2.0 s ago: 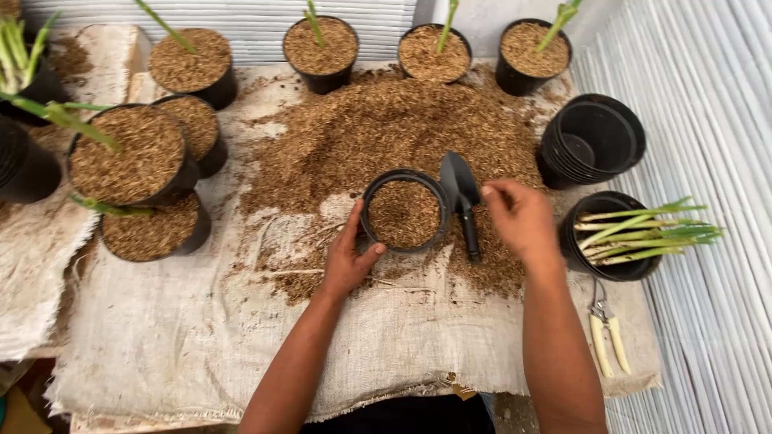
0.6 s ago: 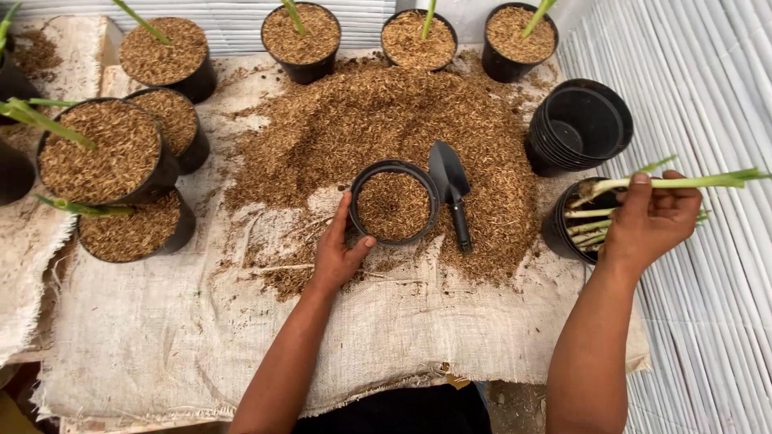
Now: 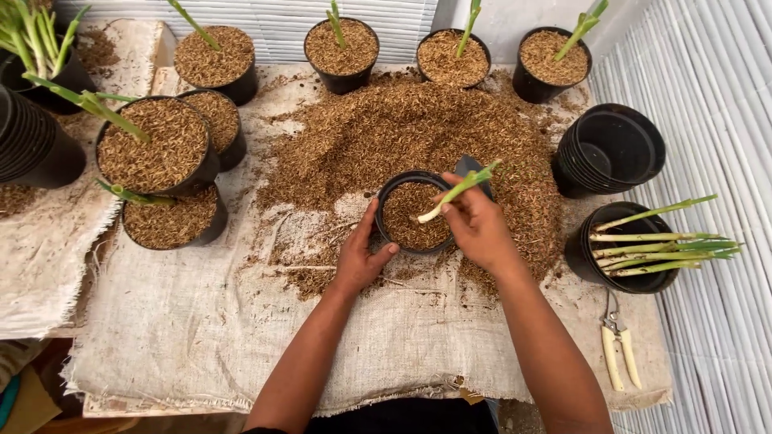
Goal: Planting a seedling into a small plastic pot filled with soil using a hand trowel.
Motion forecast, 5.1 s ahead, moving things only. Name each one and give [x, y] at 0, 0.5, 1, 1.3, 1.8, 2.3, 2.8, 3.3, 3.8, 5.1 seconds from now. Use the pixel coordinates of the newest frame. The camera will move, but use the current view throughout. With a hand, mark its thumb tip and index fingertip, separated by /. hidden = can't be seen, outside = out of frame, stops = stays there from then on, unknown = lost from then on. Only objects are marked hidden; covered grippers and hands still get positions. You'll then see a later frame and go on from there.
green onion seedling: [460, 189] [427, 201] [432, 194] [428, 190] [423, 186] [425, 195] [427, 192] [425, 191] [426, 194] [431, 194]
left hand: [396, 243]/[375, 199] [400, 243]/[379, 199] [394, 217]/[385, 193] [417, 209]/[417, 191] [420, 204]/[421, 191] [420, 213]/[423, 203] stops
right hand: [446, 213]/[441, 180] [424, 215]/[416, 213] [425, 212]/[418, 203] [424, 209]/[419, 200] [444, 216]/[435, 220] [447, 216]/[433, 203] [446, 227]/[429, 211] [450, 240]/[428, 240] [444, 222]/[431, 190] [450, 221]/[434, 211]

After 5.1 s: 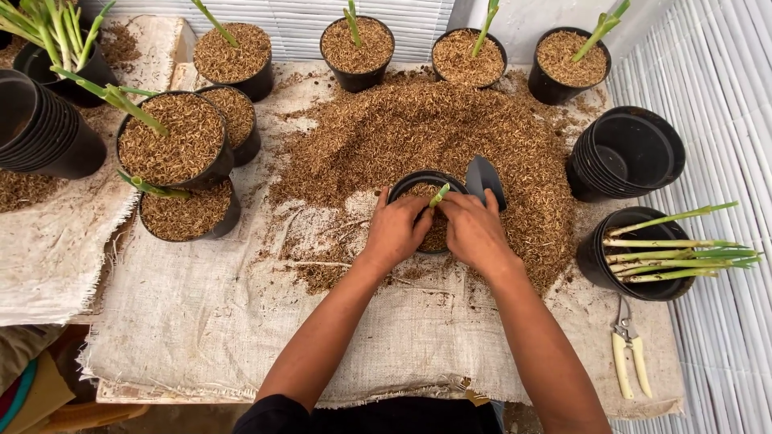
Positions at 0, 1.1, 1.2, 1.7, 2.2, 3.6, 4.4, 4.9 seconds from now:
black hand trowel: [486, 184] [497, 193] [516, 185] [499, 197] [531, 236] [508, 243] [496, 209] [495, 208]
right hand: [457, 223]/[440, 213] [500, 224]/[517, 209] [516, 213]/[536, 191] [494, 234]/[506, 219] [549, 263]/[548, 254] [528, 274]/[529, 264] [504, 231]/[508, 221] [519, 232]/[519, 215]

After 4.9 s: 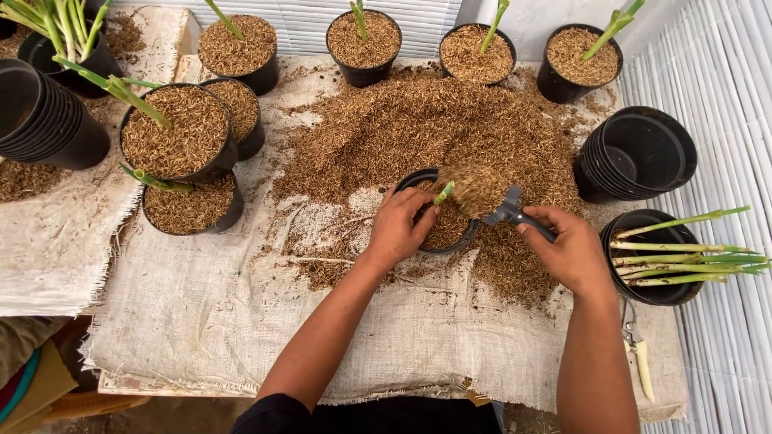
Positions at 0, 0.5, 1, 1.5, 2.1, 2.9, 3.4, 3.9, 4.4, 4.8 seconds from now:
black hand trowel: [502, 207] [497, 163] [503, 177] [523, 190] [505, 200] [509, 187] [507, 176] [492, 168] [503, 172] [506, 180]
right hand: [526, 232]/[526, 215] [506, 204]/[512, 186] [487, 189]/[481, 198] [507, 205]/[508, 237] [491, 212]/[499, 256] [493, 194]/[501, 234] [484, 187]/[483, 215] [473, 181]/[466, 205] [488, 185]/[486, 214] [487, 192]/[495, 232]

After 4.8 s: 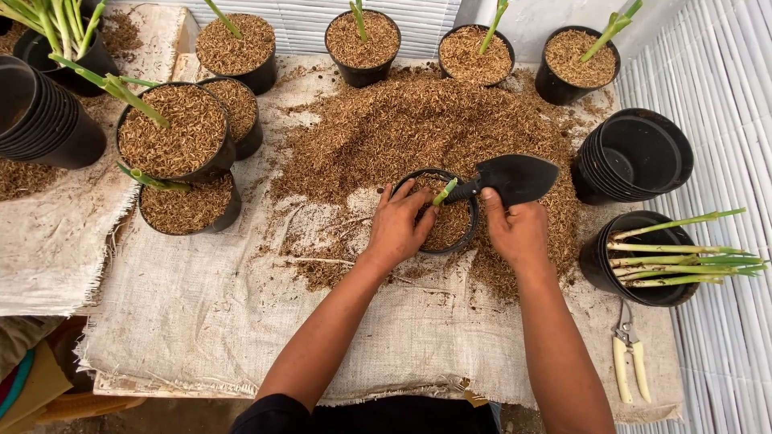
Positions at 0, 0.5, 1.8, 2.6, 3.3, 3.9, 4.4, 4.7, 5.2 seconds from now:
black hand trowel: [504, 181] [513, 188] [516, 205] [515, 197] [499, 200] [488, 213] [503, 210] [510, 205] [536, 152]
left hand: [436, 209]/[438, 202] [436, 209]/[437, 203] [431, 207]/[433, 183] [394, 217]/[390, 175] [396, 225]/[380, 184] [393, 217]/[375, 181] [393, 211]/[381, 177] [402, 214]/[368, 189] [396, 227]/[372, 186]
right hand: [485, 192]/[493, 233] [503, 196]/[508, 239] [497, 213]/[494, 242] [500, 205]/[502, 247] [485, 204]/[488, 238] [466, 217]/[474, 246] [494, 223]/[506, 262] [498, 218]/[507, 257] [522, 192]/[525, 177]

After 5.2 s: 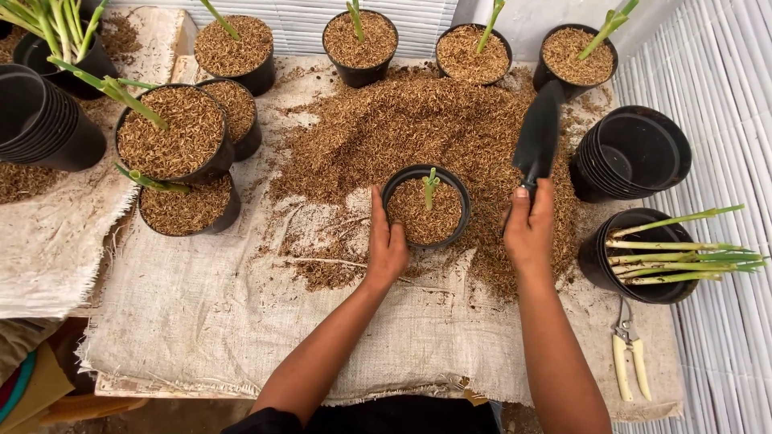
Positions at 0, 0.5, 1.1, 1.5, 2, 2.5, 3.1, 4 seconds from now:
black hand trowel: [533, 151] [513, 192] [496, 239] [489, 197] [516, 224] [483, 199] [501, 201] [525, 155]
right hand: [520, 191]/[523, 175] [518, 229]/[530, 203] [512, 269]/[513, 261] [484, 224]/[496, 215] [536, 256]/[546, 248] [481, 231]/[487, 227] [514, 228]/[518, 217] [506, 193]/[521, 180]

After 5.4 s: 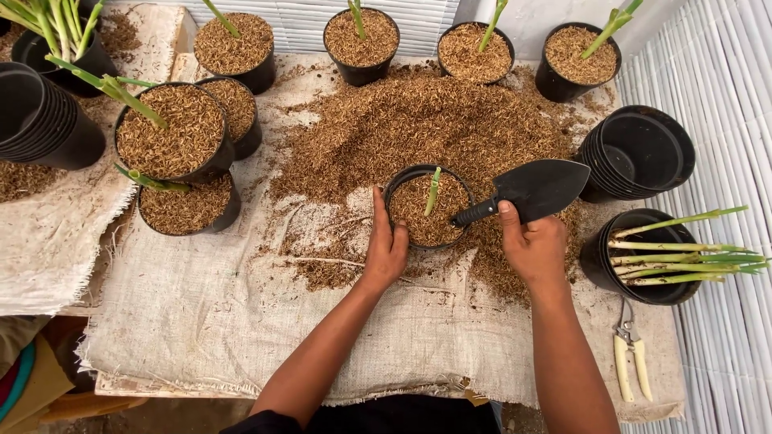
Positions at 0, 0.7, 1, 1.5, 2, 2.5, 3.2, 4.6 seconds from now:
black hand trowel: [526, 194] [509, 215] [516, 206] [522, 199] [528, 200] [508, 196] [521, 204] [515, 205]
right hand: [501, 208]/[503, 240] [480, 221]/[483, 240] [491, 224]/[491, 246] [497, 212]/[499, 244] [507, 206]/[505, 239] [487, 194]/[486, 216] [493, 208]/[485, 224] [498, 219]/[493, 240]

